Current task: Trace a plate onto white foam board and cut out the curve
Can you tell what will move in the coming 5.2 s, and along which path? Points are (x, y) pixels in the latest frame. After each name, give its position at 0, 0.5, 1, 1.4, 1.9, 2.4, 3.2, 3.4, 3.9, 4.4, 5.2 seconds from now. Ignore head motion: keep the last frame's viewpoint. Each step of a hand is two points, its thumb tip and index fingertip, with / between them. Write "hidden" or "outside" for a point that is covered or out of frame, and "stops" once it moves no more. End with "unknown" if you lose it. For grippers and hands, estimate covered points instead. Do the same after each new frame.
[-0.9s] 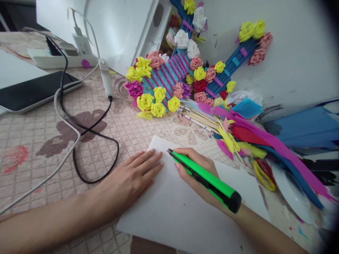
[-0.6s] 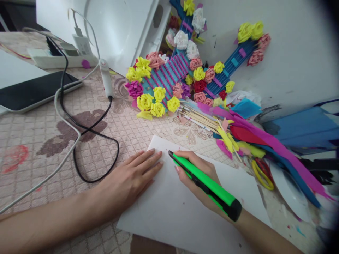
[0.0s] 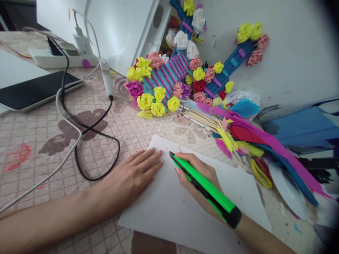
green and black utility knife: (204, 186) (207, 195) (211, 202) (224, 186) (218, 176) (218, 175) (218, 175) (218, 175) (221, 176) (219, 174) (219, 174)
right hand: (179, 169)/(177, 157) (181, 175)/(177, 163) (182, 181)/(178, 168) (194, 176)/(189, 163) (193, 173)/(185, 165) (193, 173)/(185, 165) (193, 173)/(185, 166) (193, 173)/(185, 166) (196, 176)/(188, 169) (194, 173)/(186, 164) (194, 174)/(185, 166)

